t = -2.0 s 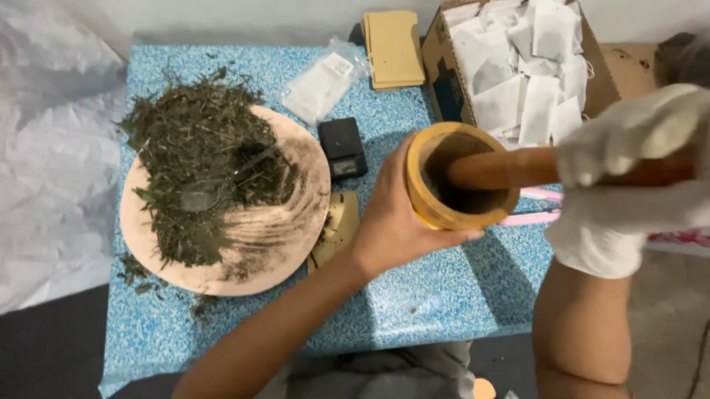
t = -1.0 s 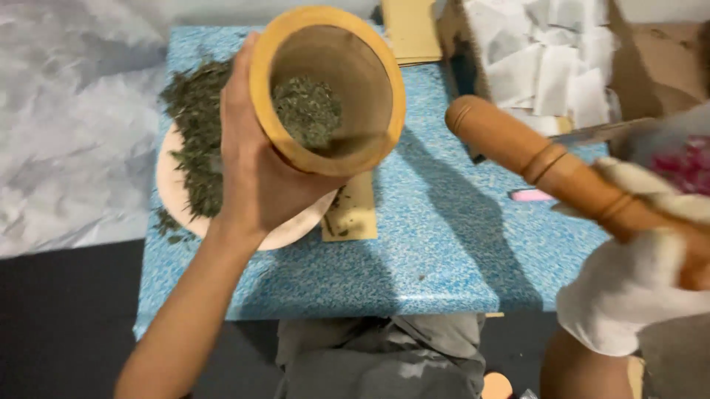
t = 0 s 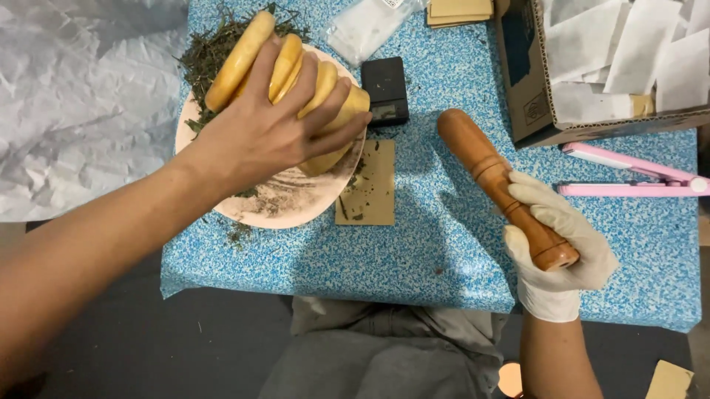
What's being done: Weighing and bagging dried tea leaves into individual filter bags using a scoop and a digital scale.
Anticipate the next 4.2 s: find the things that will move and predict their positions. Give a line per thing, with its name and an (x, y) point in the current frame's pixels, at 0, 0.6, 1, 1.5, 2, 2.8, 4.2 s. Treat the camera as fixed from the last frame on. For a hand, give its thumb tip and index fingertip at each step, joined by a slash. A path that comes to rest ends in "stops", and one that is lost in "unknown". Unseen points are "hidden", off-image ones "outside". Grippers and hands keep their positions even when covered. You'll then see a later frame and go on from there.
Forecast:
yellow wooden mortar: (288, 94) (295, 82) (285, 76) (302, 70) (504, 117) (492, 59) (492, 59)
brown wooden pestle: (506, 188) (508, 191) (509, 191) (514, 194) (596, 209) (518, 74) (518, 74)
clear plastic packet of filter bags: (368, 24) (368, 24) (368, 24) (368, 24) (368, 24) (368, 24) (393, 89)
left hand: (304, 116)/(367, 112) (289, 119)/(389, 106) (282, 105)/(377, 87) (280, 69)/(390, 28) (517, 195)/(440, 64) (489, 154)/(409, 63) (408, 128)/(347, 28)
right hand: (506, 232)/(532, 212) (509, 223)/(542, 210) (510, 226)/(539, 208) (527, 229)/(559, 218) (668, 234)/(640, 175) (530, 119)/(636, 55) (441, 129)/(433, 104)

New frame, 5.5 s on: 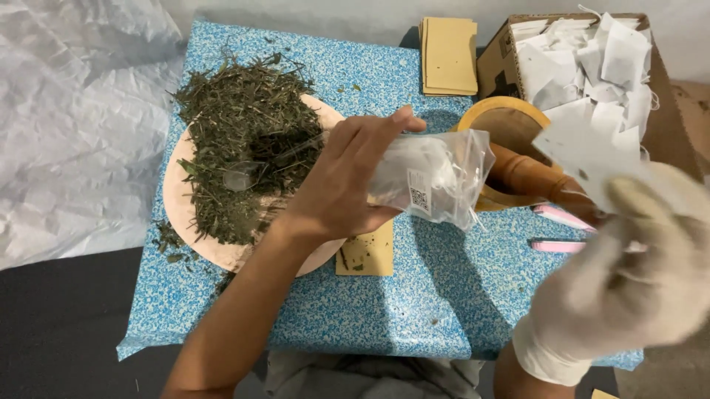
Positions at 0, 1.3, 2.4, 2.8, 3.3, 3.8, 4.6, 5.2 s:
clear plastic packet of filter bags: (427, 175) (425, 178) (405, 160) (416, 193) (424, 194) (431, 188) (377, 82) (338, 64)
white filter bag: (593, 161) (497, 126) (439, 264) stops
white filter bag: hidden (456, 176) (386, 280) stops
white filter bag: hidden hidden hidden hidden hidden (473, 187) (589, 161) (424, 235)
left hand: (420, 208)/(404, 117) (421, 205)/(409, 118) (400, 189)/(339, 89) (406, 231)/(406, 170) (415, 226)/(400, 153) (413, 223)/(393, 123) (388, 127)/(349, 59) (430, 194)/(428, 157)
right hand: (651, 213)/(621, 184) (463, 171)/(474, 170) (486, 276)/(505, 236) (468, 215)/(480, 176) (458, 216)/(456, 191) (503, 186)/(508, 175) (644, 182)/(675, 202) (464, 239)/(473, 221)

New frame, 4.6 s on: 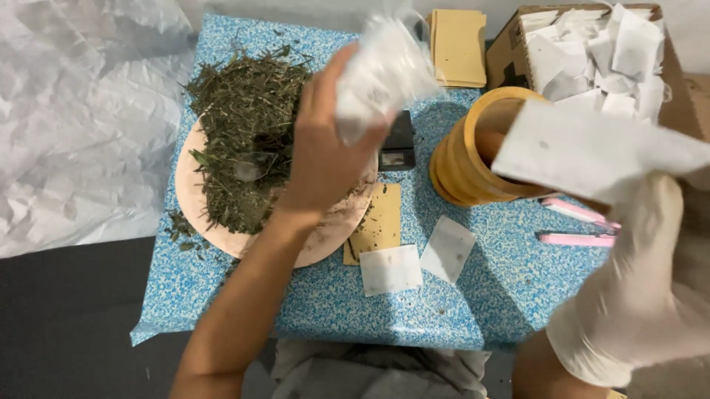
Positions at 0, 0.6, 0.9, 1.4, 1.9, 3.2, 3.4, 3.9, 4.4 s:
yellow wooden mortar: (488, 147) (488, 147) (488, 147) (491, 123) (487, 94) stops
clear plastic packet of filter bags: (383, 75) (344, 62) stops
white filter bag: (593, 153) (429, 226) (395, 223) (377, 142) (421, 158) (423, 214) (419, 216) (205, 111) (206, 111)
clear plastic spoon: (266, 161) (266, 161) (266, 161) (266, 161) (266, 161) (266, 161) (266, 161) (266, 161) (282, 144)
left hand: (393, 118)/(355, 52) (435, 185)/(433, 149) (394, 225)/(395, 212) (381, 147)/(371, 150) (424, 170)/(411, 169) (427, 209)/(438, 196) (448, 227)/(434, 201) (250, 97)/(222, 115) (243, 92)/(215, 107)
right hand: (649, 173)/(680, 192) (468, 229)/(477, 211) (494, 225)/(533, 212) (470, 157)/(508, 147) (492, 165)/(532, 136) (430, 230)/(432, 208) (413, 242)/(427, 222) (299, 140)/(304, 137) (297, 142)/(295, 129)

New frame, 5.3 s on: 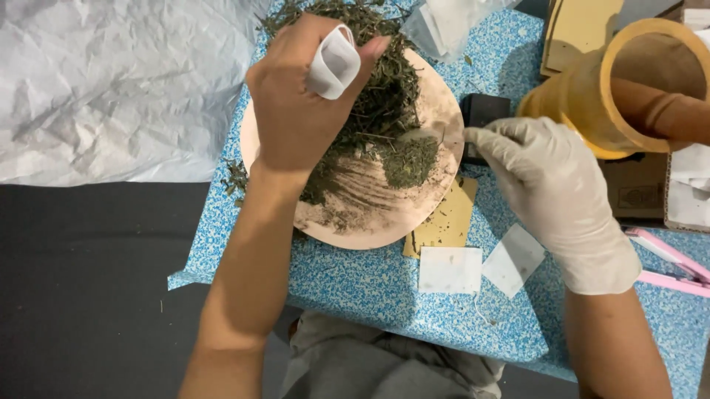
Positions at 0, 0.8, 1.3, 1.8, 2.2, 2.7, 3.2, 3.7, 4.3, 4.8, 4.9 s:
white filter bag: (333, 63) (340, 64) (337, 62) (338, 62) (345, 64) (345, 67) (345, 67) (352, 68) stops
clear plastic spoon: (457, 137) (448, 171) (445, 176) (420, 148) (451, 156) (464, 166) (464, 160) (504, 167) (491, 169) stops
small heap of crushed tea leaves: (409, 162) (407, 162) (389, 184) stops
left hand: (382, 48)/(347, 61) (386, 51)/(351, 58) (385, 51)/(351, 57) (386, 49)/(351, 58) (391, 55)/(358, 60) (392, 55)/(358, 61) (392, 54)/(358, 63) (398, 58)/(362, 66) stops
right hand: (479, 140)/(467, 126) (466, 199)/(451, 166) (466, 202)/(453, 175) (438, 171)/(429, 146) (468, 179)/(458, 157) (478, 192)/(475, 170) (476, 192)/(476, 170) (507, 190)/(508, 155) (499, 184)/(505, 147) (489, 179)/(502, 144) (487, 183)/(493, 161)

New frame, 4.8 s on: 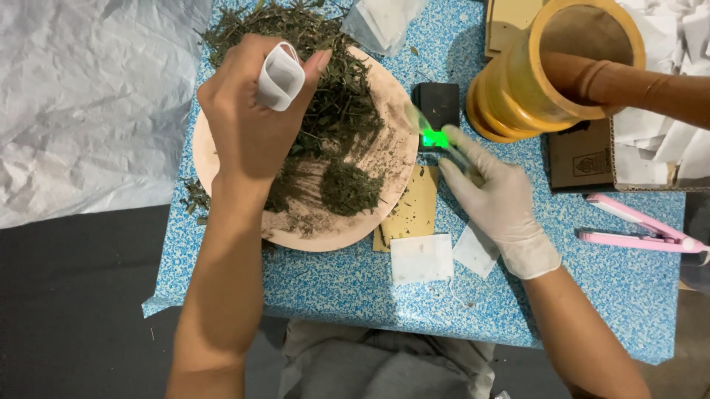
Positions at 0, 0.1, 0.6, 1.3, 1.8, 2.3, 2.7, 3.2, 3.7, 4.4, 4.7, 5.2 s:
white filter bag: (281, 76) (280, 76) (279, 76) (283, 79) (284, 79) (283, 79) (288, 81) (297, 79) (304, 83) (374, 130) (380, 130) (371, 118)
clear plastic spoon: (449, 153) (446, 154) (443, 161) (443, 154) (440, 159) (474, 145) (456, 163) (430, 152) (421, 145) (481, 121) (464, 128) (463, 112)
left hand: (323, 56)/(292, 71) (322, 57)/(292, 71) (323, 58)/(294, 69) (327, 59)/(294, 73) (327, 59)/(297, 73) (327, 60)/(297, 75) (332, 65)/(301, 77) (339, 69)/(311, 75) (340, 74)/(317, 78) (387, 146)/(382, 118) (383, 153)/(386, 117) (390, 130)/(377, 107)
right hand: (445, 166)/(454, 131) (443, 171)/(447, 148) (435, 172)/(434, 140) (439, 166)/(435, 149) (436, 172)/(435, 146) (493, 155)/(464, 165) (490, 174)/(478, 160) (469, 137)/(451, 135) (430, 134)/(410, 146) (530, 118)/(506, 110) (501, 131)/(485, 113) (501, 108)/(479, 102)

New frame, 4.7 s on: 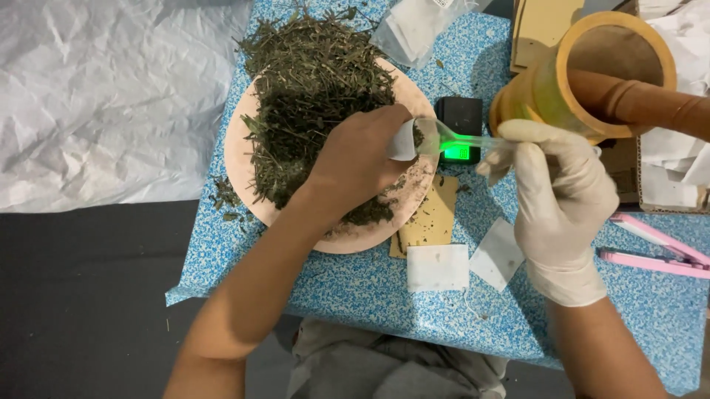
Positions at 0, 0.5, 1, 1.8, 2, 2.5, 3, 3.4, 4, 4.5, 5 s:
white filter bag: (403, 140) (396, 128) (367, 100) (388, 119) (399, 132) (403, 136) (364, 98) (361, 96) (368, 99) (408, 136) (412, 137)
clear plastic spoon: (488, 142) (489, 126) (434, 168) (503, 131) (509, 130) (450, 156) (453, 148) (420, 166) (453, 145) (528, 127) (487, 155)
left hand: (405, 162)/(409, 128) (414, 140)/(402, 117) (396, 98)/(371, 97) (414, 124)/(394, 114) (415, 144)/(409, 123) (416, 157)/(409, 127) (400, 95)/(373, 87) (396, 93)/(369, 80) (404, 103)/(373, 74) (423, 155)/(419, 114) (433, 157)/(424, 114)
right hand: (524, 146)/(509, 128) (526, 124)/(506, 117) (449, 161)/(432, 162) (546, 125)/(523, 122) (557, 126)/(533, 118) (472, 167)/(465, 150) (495, 133)/(473, 139) (429, 160)/(413, 152) (480, 129)/(460, 132) (583, 123)/(562, 122) (533, 163)/(515, 153)

